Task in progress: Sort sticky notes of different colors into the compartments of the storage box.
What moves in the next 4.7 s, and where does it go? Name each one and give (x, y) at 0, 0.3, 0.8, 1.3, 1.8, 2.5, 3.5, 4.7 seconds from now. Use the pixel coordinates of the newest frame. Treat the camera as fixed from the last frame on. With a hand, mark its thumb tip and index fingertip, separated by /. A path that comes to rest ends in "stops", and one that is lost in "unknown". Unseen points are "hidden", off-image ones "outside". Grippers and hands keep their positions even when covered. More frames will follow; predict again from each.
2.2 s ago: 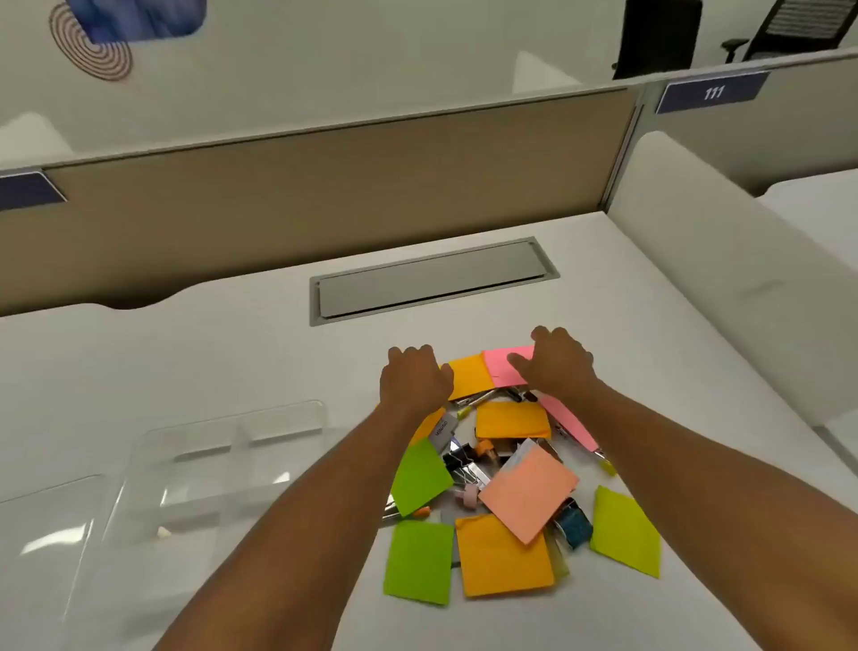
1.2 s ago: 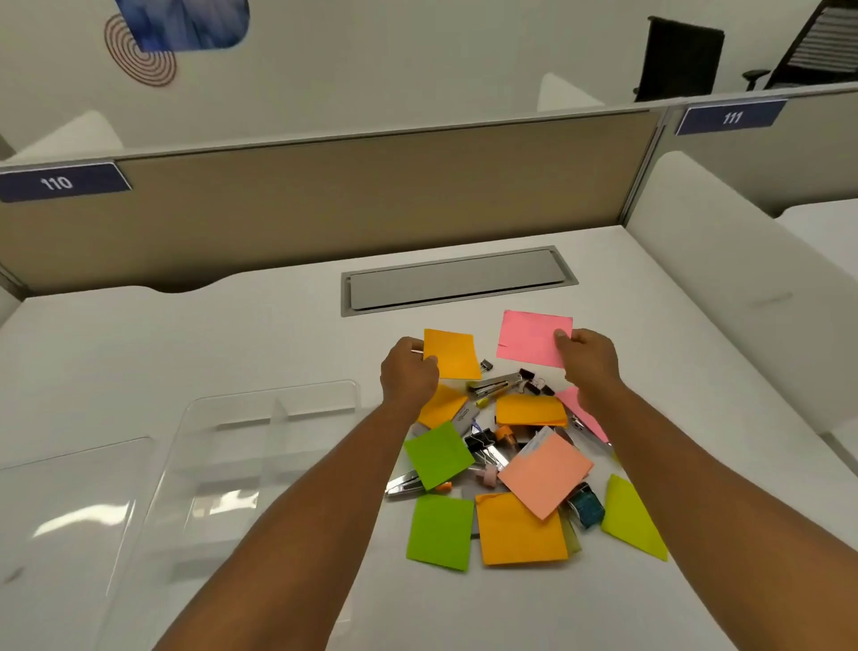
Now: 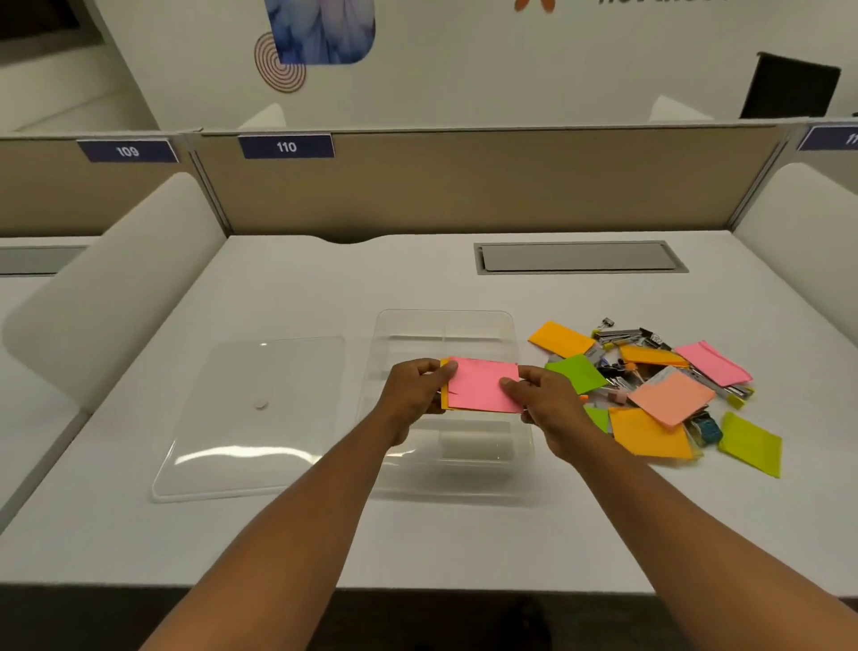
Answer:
orange sticky note pad: (472, 387) (474, 415) hidden hidden hidden hidden hidden hidden
pink sticky note pad: (484, 385) (474, 405) (476, 435) (476, 443) stops
green sticky note pad: (575, 375) (575, 375) (575, 375) (575, 375) (575, 375) (577, 374) hidden (481, 445)
peach sticky note pad: (672, 396) (672, 396) (672, 396) (672, 396) (672, 396) (664, 397) (554, 368) (478, 423)
left hand: (453, 361)/(455, 373) (435, 390)/(444, 404) (428, 397)/(441, 402) (471, 392)/(480, 399) (582, 389)/(584, 389) (571, 381)/(550, 366) (533, 379)/(539, 372) (431, 391)/(435, 400)
right hand: (502, 381)/(500, 376) (507, 388)/(502, 390) (504, 411)/(508, 419) (550, 406)/(551, 408) (649, 412)/(655, 403) (670, 399)/(700, 378) (589, 369)/(587, 364) (498, 398)/(493, 389)

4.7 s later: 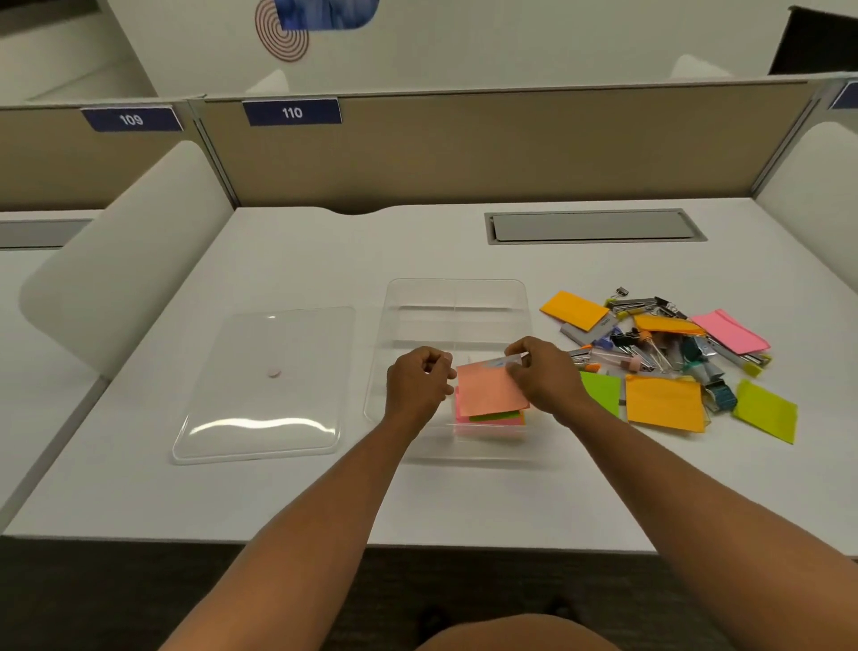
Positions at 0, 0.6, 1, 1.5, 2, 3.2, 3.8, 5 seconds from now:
green sticky note pad: (493, 409) (500, 389) (500, 389) (500, 389) (500, 389) hidden hidden hidden
peach sticky note pad: (491, 388) (488, 414) (488, 414) (488, 414) (488, 414) (488, 414) hidden hidden
large orange sticky note pad: (665, 403) (665, 403) (665, 403) (667, 400) (674, 396) (515, 378) (490, 408) (495, 410)
yellow-green sticky note pad: (766, 411) (766, 411) (766, 411) (766, 411) (766, 411) (766, 411) (766, 411) (740, 403)
left hand: (445, 356)/(449, 365) (497, 355)/(502, 364) (600, 359)/(598, 361) (613, 404)/(577, 373) (592, 374)/(587, 385) (488, 360)/(482, 359) (440, 368)/(448, 369) (687, 356)/(689, 349)
right hand: (512, 363)/(506, 354) (548, 369)/(549, 364) (636, 384)/(636, 375) (664, 394)/(677, 363) (681, 380)/(681, 374) (539, 350)/(530, 347) (505, 386)/(507, 366) (752, 397)/(748, 384)

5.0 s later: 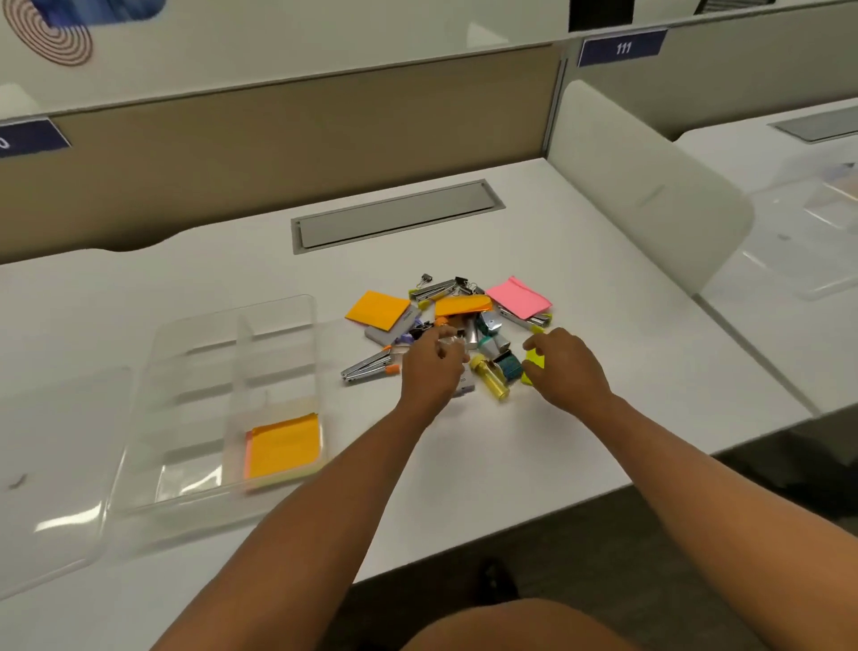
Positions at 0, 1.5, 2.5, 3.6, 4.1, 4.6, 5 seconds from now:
yellow-green sticky note pad: (536, 364) (560, 358) (439, 339) (295, 420) (297, 448) stops
pink sticky note pad: (517, 298) (517, 298) (406, 344) (271, 434) (295, 446) stops
left hand: (455, 342)/(459, 334) (531, 315)/(533, 315) (386, 331)/(395, 322) (203, 430)/(212, 421) (198, 432)/(211, 422) (254, 406)/(267, 396) (327, 342)/(337, 338)
right hand: (526, 363)/(526, 350) (569, 328)/(571, 327) (454, 320)/(459, 321) (292, 404)/(299, 403) (293, 416)/(308, 409) (328, 388)/(337, 388) (386, 339)/(388, 345)

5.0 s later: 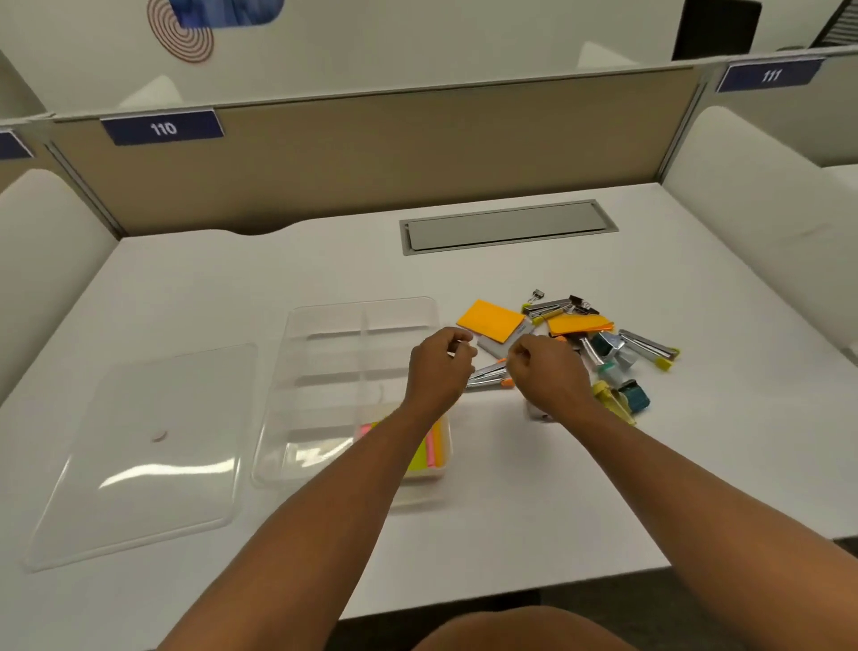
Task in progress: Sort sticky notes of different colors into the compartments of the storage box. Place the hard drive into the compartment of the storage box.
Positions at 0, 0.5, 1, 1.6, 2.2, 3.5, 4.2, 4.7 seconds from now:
orange sticky note pad: (491, 319) (498, 316) (493, 322) (490, 309) (421, 358) (415, 432) hidden hidden
orange sticky note pad: (579, 323) (571, 323) (573, 326) (581, 303) (452, 334) (409, 426) (400, 447) (400, 447)
left hand: (462, 348)/(472, 345) (511, 320)/(493, 308) (505, 319)/(468, 298) (479, 302)/(477, 292) (391, 355)/(395, 337) (330, 424)/(341, 413) (401, 402)/(410, 388) (481, 353)/(487, 342)
right hand: (516, 353)/(514, 358) (579, 316)/(580, 307) (576, 317)/(601, 301) (599, 289)/(602, 283) (474, 343)/(476, 324) (435, 399)/(431, 393) (453, 410)/(455, 398) (537, 409)/(544, 381)

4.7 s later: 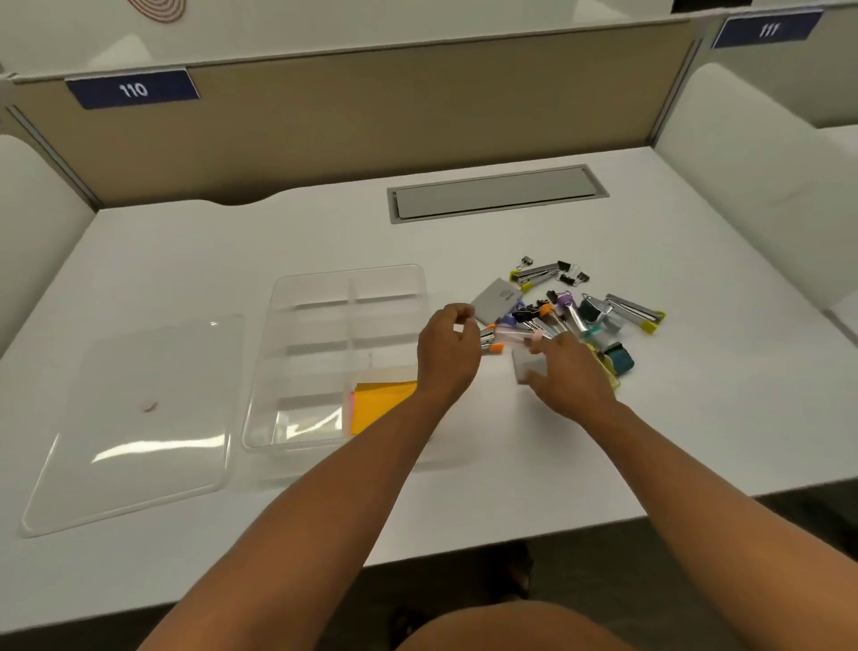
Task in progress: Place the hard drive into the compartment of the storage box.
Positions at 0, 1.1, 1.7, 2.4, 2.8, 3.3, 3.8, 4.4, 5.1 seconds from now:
gray hard drive: (496, 301) (489, 294) (476, 294) (360, 365) (325, 383) (299, 359) (304, 409) (301, 419) hidden
gray hard drive: (534, 364) (526, 352) (520, 318) (377, 354) (328, 378) (297, 357) (300, 417) (297, 425) (311, 415)
left hand: (468, 317)/(474, 307) (492, 313)/(473, 282) (465, 294)/(462, 279) (342, 338)/(362, 344) (305, 352)/(323, 365) (277, 365)/(285, 347) (212, 380)/(228, 373) (225, 380)/(242, 374) (349, 328)/(361, 332)
right hand: (524, 373)/(531, 345) (514, 372)/(528, 331) (510, 298)/(517, 296) (362, 383)/(371, 315) (317, 409)/(316, 337) (309, 367)/(321, 348) (321, 397)/(303, 386) (310, 396)/(317, 392) (400, 350)/(402, 353)

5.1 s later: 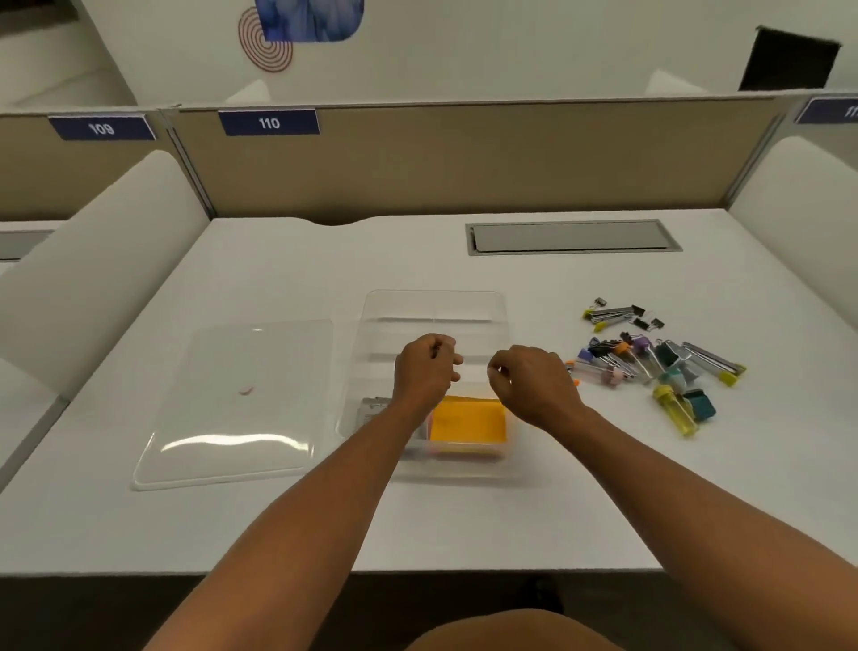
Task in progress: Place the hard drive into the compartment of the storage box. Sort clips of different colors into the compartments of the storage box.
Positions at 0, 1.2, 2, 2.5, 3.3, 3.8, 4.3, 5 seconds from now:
orange-tipped metal stapler: hidden (562, 372) (567, 332) (563, 322) (513, 321) (486, 360) (465, 380) (465, 380)
blue-tipped metal stapler: (594, 358) (594, 358) (605, 343) (597, 354) (551, 316) (540, 317) (516, 316) (451, 360)
large black binder clip: (602, 349) (602, 349) (599, 355) (583, 377) stops
left hand: (447, 339)/(455, 344) (551, 373)/(549, 364) (574, 337)/(560, 333) (568, 328)/(554, 321) (515, 327)/(512, 317) (487, 364)/(488, 354) (471, 336)/(481, 336) (426, 326)/(441, 332)
right hand: (491, 366)/(489, 369) (614, 362)/(620, 343) (602, 355)/(616, 343) (613, 363)/(606, 355) (544, 323)/(552, 314) (532, 317)/(535, 305) (513, 324)/(514, 311) (461, 362)/(458, 344)

